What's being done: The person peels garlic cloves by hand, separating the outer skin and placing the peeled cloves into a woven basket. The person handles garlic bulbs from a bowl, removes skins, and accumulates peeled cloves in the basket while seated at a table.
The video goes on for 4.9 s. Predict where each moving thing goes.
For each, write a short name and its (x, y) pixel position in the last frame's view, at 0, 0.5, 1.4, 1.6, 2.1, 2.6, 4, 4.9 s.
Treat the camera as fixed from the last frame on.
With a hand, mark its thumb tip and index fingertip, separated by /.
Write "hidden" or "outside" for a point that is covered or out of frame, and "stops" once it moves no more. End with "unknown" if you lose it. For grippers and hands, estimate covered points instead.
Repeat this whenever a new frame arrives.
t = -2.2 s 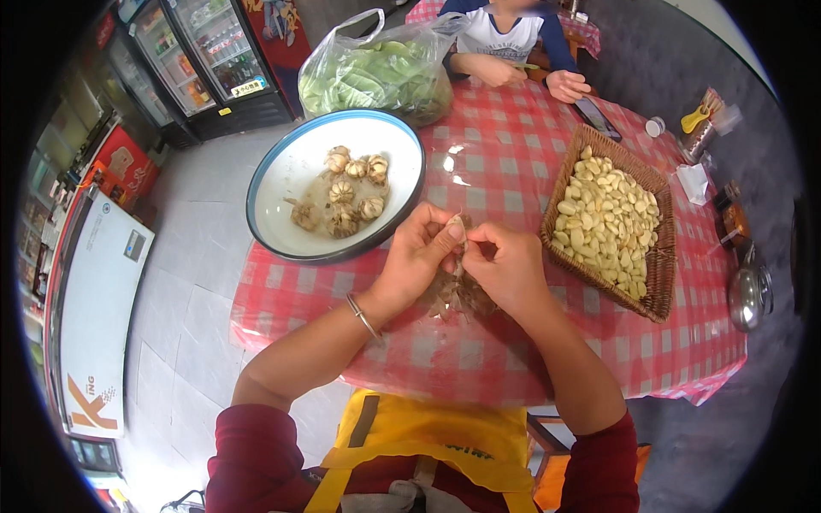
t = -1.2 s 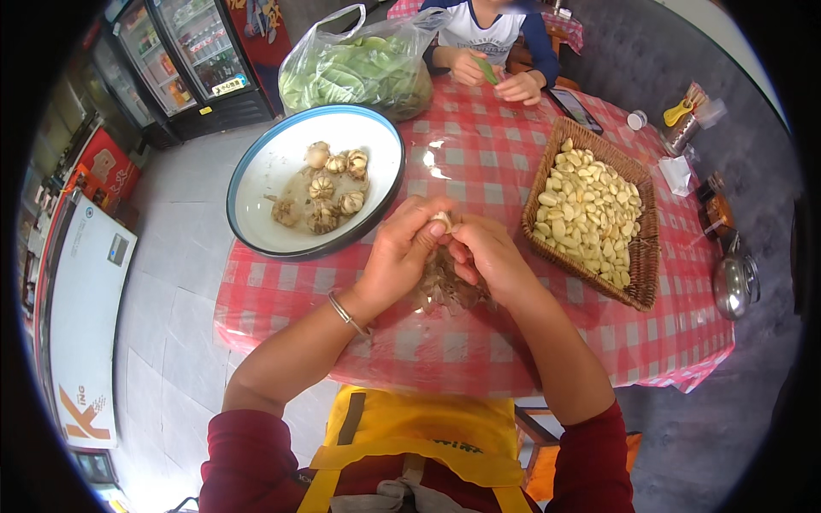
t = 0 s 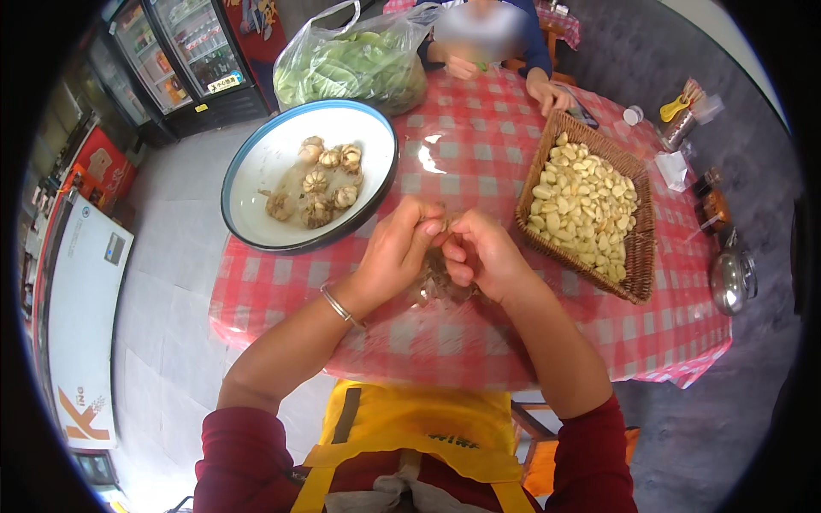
left hand: (435, 223)/(436, 214) (445, 238)/(449, 222) (438, 225)/(436, 213) (435, 223)/(431, 223) (437, 225)/(430, 224) (436, 225)/(432, 222) (431, 221)/(428, 228) (432, 209)/(429, 215)
right hand: (454, 219)/(439, 242) (447, 227)/(448, 245) (434, 236)/(433, 224) (432, 238)/(434, 224) (428, 241)/(433, 223) (432, 244)/(436, 229) (436, 240)/(434, 219) (436, 241)/(437, 231)

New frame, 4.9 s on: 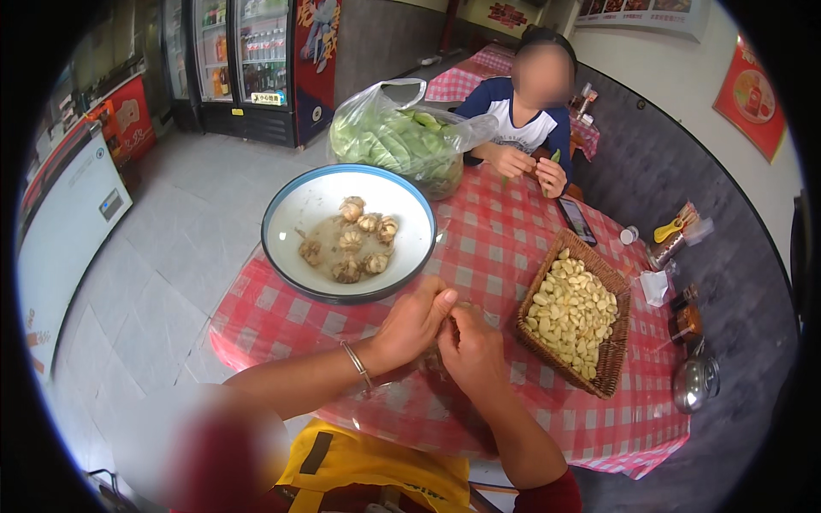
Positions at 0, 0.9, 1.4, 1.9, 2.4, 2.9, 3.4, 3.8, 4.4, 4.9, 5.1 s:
left hand: (453, 294)/(446, 297) (449, 288)/(451, 300) (461, 308)/(466, 300) (456, 316)/(458, 308) (459, 313)/(459, 301) (460, 316)/(461, 297) (459, 307)/(458, 300) (453, 302)/(463, 293) (461, 308)/(468, 293) (449, 284)/(468, 289) (454, 294)/(462, 279)
right hand: (448, 320)/(451, 313) (455, 323)/(459, 323) (466, 315)/(467, 319) (469, 327)/(466, 327) (468, 303)/(460, 312) (462, 305)/(456, 305) (471, 306)/(473, 307) (464, 308)/(466, 310) (461, 309)/(461, 313) (495, 302)/(492, 321) (490, 295)/(484, 320)

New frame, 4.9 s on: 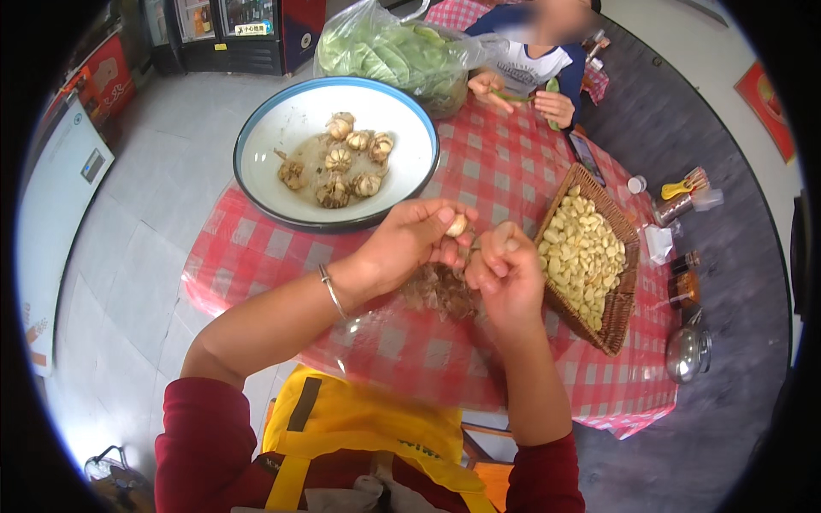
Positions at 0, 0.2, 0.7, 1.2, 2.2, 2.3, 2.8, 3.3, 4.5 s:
garlic clove: (455, 226) (459, 224) (458, 230) (461, 247) (476, 218) (467, 208) (479, 224) (482, 241) (474, 235)
left hand: (455, 211)/(475, 218) (460, 224)/(469, 206) (461, 241)/(463, 216) (462, 258)/(464, 240) (482, 231)/(478, 209) (475, 221)/(470, 199) (479, 236)/(482, 222) (479, 248)/(484, 235) (466, 236)/(476, 220)
right hand: (507, 235)/(503, 258) (501, 228)/(493, 256) (471, 239)/(468, 232) (473, 245)/(475, 246) (511, 235)/(510, 229) (510, 232)/(509, 226) (496, 222)/(488, 227) (492, 242)/(486, 244) (486, 240)/(486, 248)

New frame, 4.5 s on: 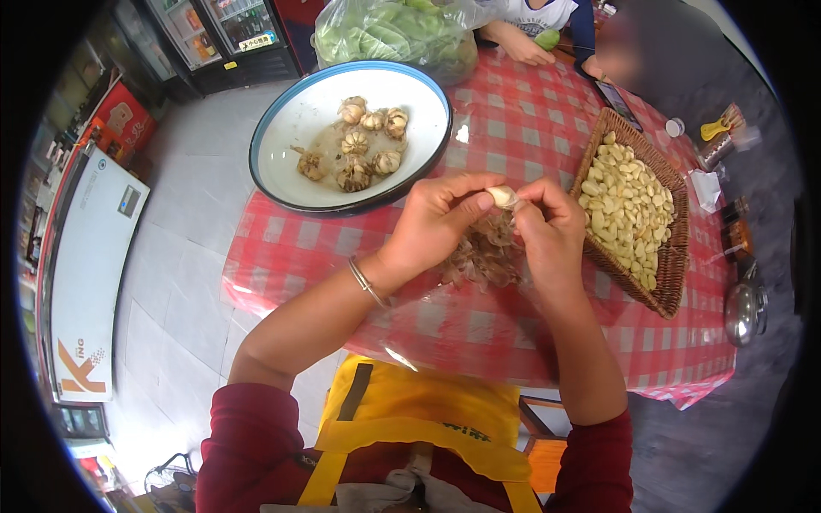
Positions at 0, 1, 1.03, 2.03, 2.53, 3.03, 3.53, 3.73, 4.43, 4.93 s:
garlic clove: (502, 198) (469, 185) (468, 182) (484, 195) (490, 200) (476, 191) (485, 198) (482, 202) hidden hidden
left hand: (493, 200)/(502, 182) (459, 163)/(489, 181) (459, 162)/(488, 179) (478, 180)/(497, 194) (475, 175)/(502, 190) (470, 182)/(486, 173) (472, 176)/(474, 185) (473, 179)/(470, 196) (497, 190)/(490, 190) (505, 192)/(498, 194)
right hand: (515, 201)/(516, 209) (535, 215)/(529, 221) (536, 214)/(530, 220) (499, 208)/(501, 196) (500, 199)/(503, 200) (523, 189)/(518, 194) (490, 208)/(495, 182) (489, 210)/(496, 192) (419, 303)/(412, 296) (234, 445)/(217, 444)

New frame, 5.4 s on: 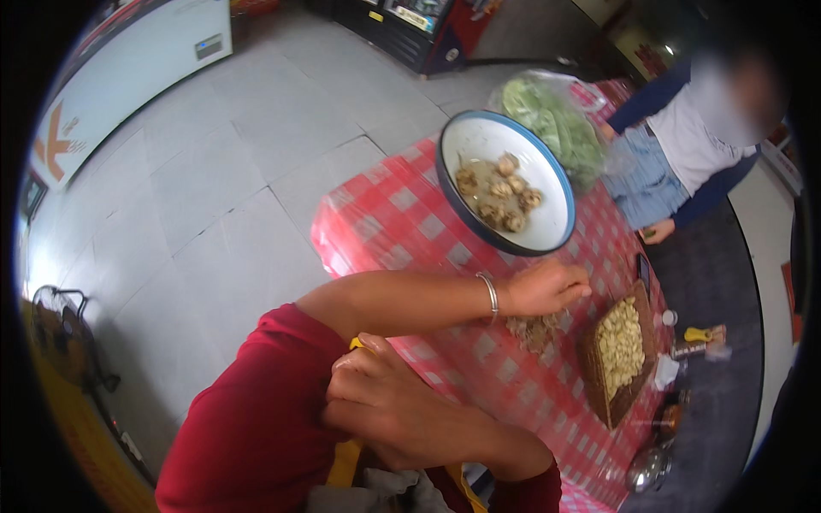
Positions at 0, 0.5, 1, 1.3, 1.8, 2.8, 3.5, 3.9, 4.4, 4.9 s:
small garlic bulb: (500, 187) (500, 187) (547, 183) hidden hidden hidden hidden (581, 293) (567, 287) (561, 281)
left hand: (586, 295)/(577, 293) (564, 314)/(564, 307) (562, 320)/(574, 309) (556, 325)/(562, 318) (560, 320)/(550, 316) (573, 284)/(571, 284) (579, 282)/(580, 280) (572, 291)/(583, 284) (568, 276)/(565, 284) (575, 284)/(565, 293)
right hand: (348, 424)/(338, 417) (530, 196)/(514, 173) (548, 194)/(549, 179) (548, 293)/(573, 281) (570, 356)/(593, 324) (554, 298)/(563, 285) (569, 293)/(568, 283) (588, 291)/(578, 284) (562, 290)/(572, 276) (564, 292)/(573, 281)

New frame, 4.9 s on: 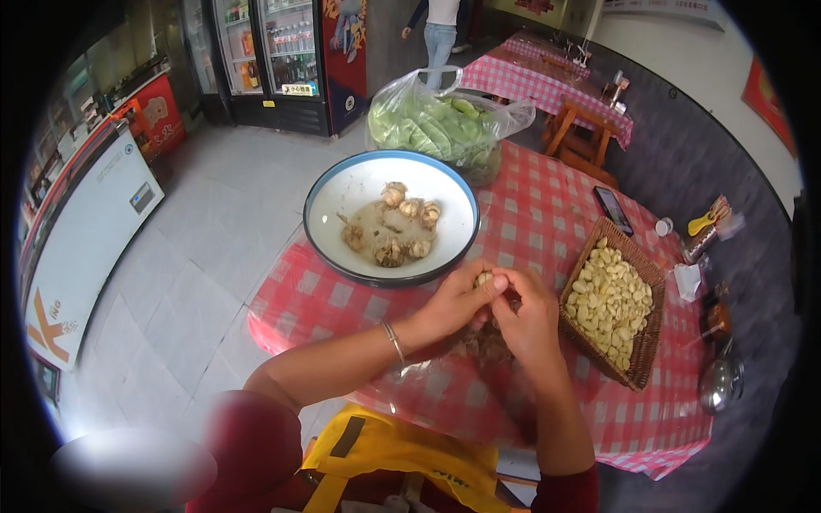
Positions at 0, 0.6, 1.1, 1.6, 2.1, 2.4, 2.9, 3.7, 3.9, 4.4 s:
small garlic bulb: (485, 281) (475, 281) (475, 281) (474, 289) (473, 290) (473, 283) (475, 292) (472, 292) stops
left hand: (502, 275)/(504, 286) (499, 280)/(501, 281) (499, 280)/(497, 276) (493, 290)/(495, 279) (494, 291)/(495, 278) (497, 290)/(497, 279) (492, 294)/(498, 288) (499, 296)/(502, 289) (498, 290)/(500, 281) (498, 288)/(497, 275)
right hand: (496, 288)/(500, 272) (516, 267)/(511, 261) (503, 280)/(500, 276) (504, 288)/(498, 287) (503, 285)/(504, 290) (521, 278)/(517, 289) (507, 287)/(502, 292) (504, 291)/(505, 294) (506, 282)/(508, 290) (505, 284)/(503, 286)

